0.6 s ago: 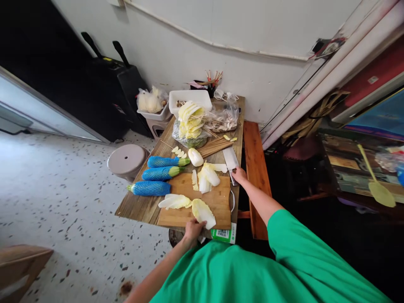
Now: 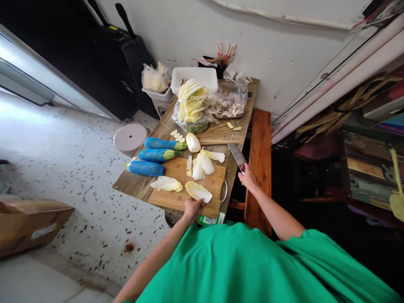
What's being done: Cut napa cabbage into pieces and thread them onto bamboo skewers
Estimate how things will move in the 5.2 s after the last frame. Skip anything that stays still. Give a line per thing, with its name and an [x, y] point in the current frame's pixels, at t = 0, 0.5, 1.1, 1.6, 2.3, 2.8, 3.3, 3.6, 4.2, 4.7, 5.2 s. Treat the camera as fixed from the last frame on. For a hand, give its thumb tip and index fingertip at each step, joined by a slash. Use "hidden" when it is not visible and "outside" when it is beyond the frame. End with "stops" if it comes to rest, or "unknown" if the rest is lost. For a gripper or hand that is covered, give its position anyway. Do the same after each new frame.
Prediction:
steel cleaver: [238, 157] [225, 158] [202, 192] [201, 193] [229, 159] [238, 162] [227, 152] [217, 148] [219, 153] stops
broad cabbage leaf: [199, 192] [202, 192] [199, 194] [199, 194] [189, 197] [190, 195] [191, 194] [188, 192] [149, 200] [157, 190] [171, 199]
left hand: [205, 198]/[201, 197] [202, 196]/[201, 195] [201, 197]/[200, 196] [202, 197]/[200, 195] [192, 201]/[191, 200] [194, 202]/[191, 198] [195, 201]/[192, 197] [192, 197]/[189, 195] [159, 199]/[156, 199] [161, 195]/[157, 193] [167, 202]/[168, 198]
right hand: [240, 172]/[241, 166] [234, 177]/[231, 176] [214, 202]/[215, 205] [211, 201]/[213, 204] [233, 174]/[235, 172] [242, 176]/[245, 169] [232, 163]/[233, 157] [222, 154]/[223, 151] [218, 130]/[220, 127] [222, 129]/[222, 128] [184, 197]/[180, 190]

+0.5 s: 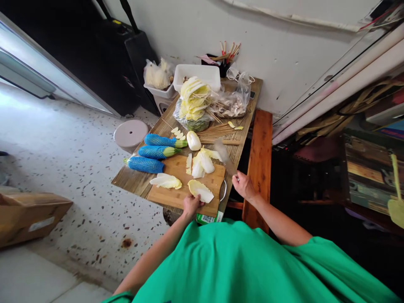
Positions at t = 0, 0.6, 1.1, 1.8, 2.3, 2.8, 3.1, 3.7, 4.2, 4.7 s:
steel cleaver: [225, 157] [201, 190] [200, 192] [229, 159] [238, 163] [228, 152] [218, 147] [219, 152] stops
broad cabbage leaf: [201, 191] [198, 193] [198, 193] [187, 196] [189, 194] [190, 193] [187, 190] [148, 197] [156, 187] [170, 196]
left hand: [201, 195]/[200, 194] [200, 196]/[198, 194] [201, 196]/[199, 194] [191, 200]/[190, 199] [193, 201]/[189, 197] [194, 200]/[190, 196] [191, 196]/[188, 193] [158, 197]/[155, 196] [160, 192]/[155, 190] [165, 200]/[167, 196]
right hand: [233, 176]/[231, 176] [212, 202]/[214, 204] [210, 201]/[212, 203] [233, 174]/[235, 172] [241, 176]/[245, 169] [232, 163]/[233, 157] [222, 154]/[223, 150] [219, 129]/[221, 127] [223, 128]/[223, 127] [183, 195]/[179, 188]

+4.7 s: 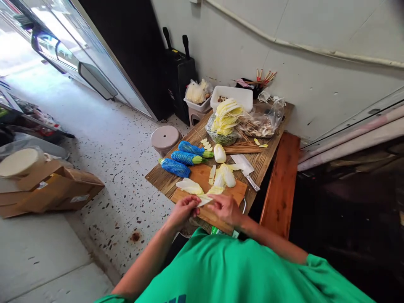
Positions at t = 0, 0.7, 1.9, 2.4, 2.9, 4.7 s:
broad cabbage leaf: [203, 200] [169, 220] [168, 236] [170, 238] [172, 238] [170, 255]
bamboo skewer: hidden [214, 225] [193, 228] hidden hidden [197, 251]
left hand: [200, 202]/[200, 199] [172, 221]/[175, 218] [173, 224]/[177, 224] [176, 226]/[180, 226] [179, 228]/[181, 227] [177, 253]/[181, 255]
right hand: [214, 202]/[211, 195] [210, 229]/[204, 218] [201, 242]/[192, 227] unknown

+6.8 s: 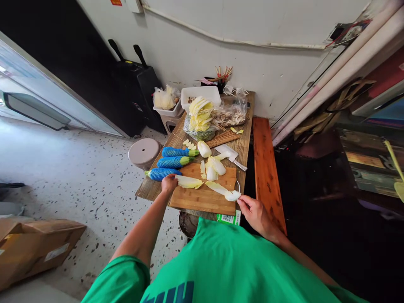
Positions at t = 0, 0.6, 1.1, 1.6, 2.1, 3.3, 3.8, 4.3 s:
broad cabbage leaf: [232, 195] [253, 182] [254, 178] [246, 177] [233, 189] [249, 178] [259, 178] [247, 182]
narrow cabbage leaf half: [216, 188] [222, 186] [224, 185] [213, 180] [215, 191] [192, 171] stops
bamboo skewer: [240, 199] [258, 186] [259, 182] [252, 179] [243, 184] [258, 178] [266, 178] [256, 182]
long cabbage leaf strip: [220, 157] [220, 157] [220, 157] [220, 157] [220, 157] [224, 153] [223, 143] [216, 183]
right hand: [239, 201]/[235, 204] [259, 187]/[255, 191] [260, 183]/[256, 187] [252, 179]/[249, 184] [242, 185]/[244, 193] [258, 178]/[261, 185] [267, 178]/[267, 185] [255, 183]/[259, 191]

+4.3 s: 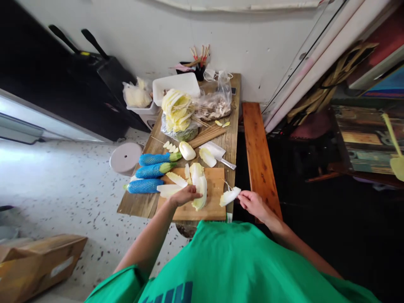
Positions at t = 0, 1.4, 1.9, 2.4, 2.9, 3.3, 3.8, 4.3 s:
broad cabbage leaf: [230, 196] [209, 219] [194, 242] [190, 247] [191, 249] [190, 261] [187, 259] [189, 270]
bamboo skewer: [239, 195] [219, 214] [205, 231] [202, 236] [204, 237] [205, 243] [203, 244] [206, 253]
long cabbage leaf strip: [201, 192] [186, 209] [154, 250] [147, 258] [143, 262] [143, 270] [140, 278] [141, 290]
left hand: [201, 193]/[196, 194] [188, 206]/[191, 200] [166, 223]/[173, 217] [162, 228]/[170, 221] [161, 232]/[170, 225] [162, 241]/[173, 233] [161, 245]/[176, 234] [166, 256]/[180, 250]
right hand: [238, 196]/[243, 206] [217, 217]/[222, 228] [206, 237]/[214, 247] [204, 241]/[214, 252] [203, 244]/[215, 253] [201, 254]/[218, 259] [199, 252]/[212, 259] [202, 264]/[215, 271]

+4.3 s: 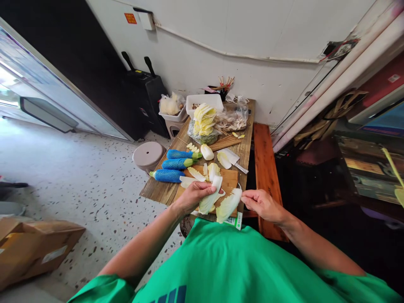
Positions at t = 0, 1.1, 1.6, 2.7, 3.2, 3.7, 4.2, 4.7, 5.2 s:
broad cabbage leaf: [229, 205] [256, 179] [250, 183] [239, 201] [242, 206] [241, 204] [241, 207] [240, 208] [245, 207]
bamboo skewer: [242, 196] [264, 181] [259, 183] [244, 192] [246, 194] [246, 192] [246, 194] [245, 195] [249, 201]
long cabbage leaf strip: [211, 194] [251, 173] [246, 177] [232, 194] [235, 199] [234, 197] [233, 201] [233, 201] [235, 206]
left hand: [217, 191]/[223, 193] [220, 196]/[220, 195] [226, 191]/[225, 194] [217, 186]/[219, 187] [221, 190]/[223, 190] [224, 189]/[224, 190] [221, 189]/[226, 191] [225, 193]/[228, 195] [227, 205]/[231, 204]
right hand: [240, 199]/[246, 210] [264, 186]/[258, 180] [256, 183]/[259, 193] [244, 195]/[252, 204] [247, 198]/[256, 207] [246, 196]/[257, 205] [246, 197]/[258, 207] [244, 199]/[256, 210] [249, 213]/[245, 192]

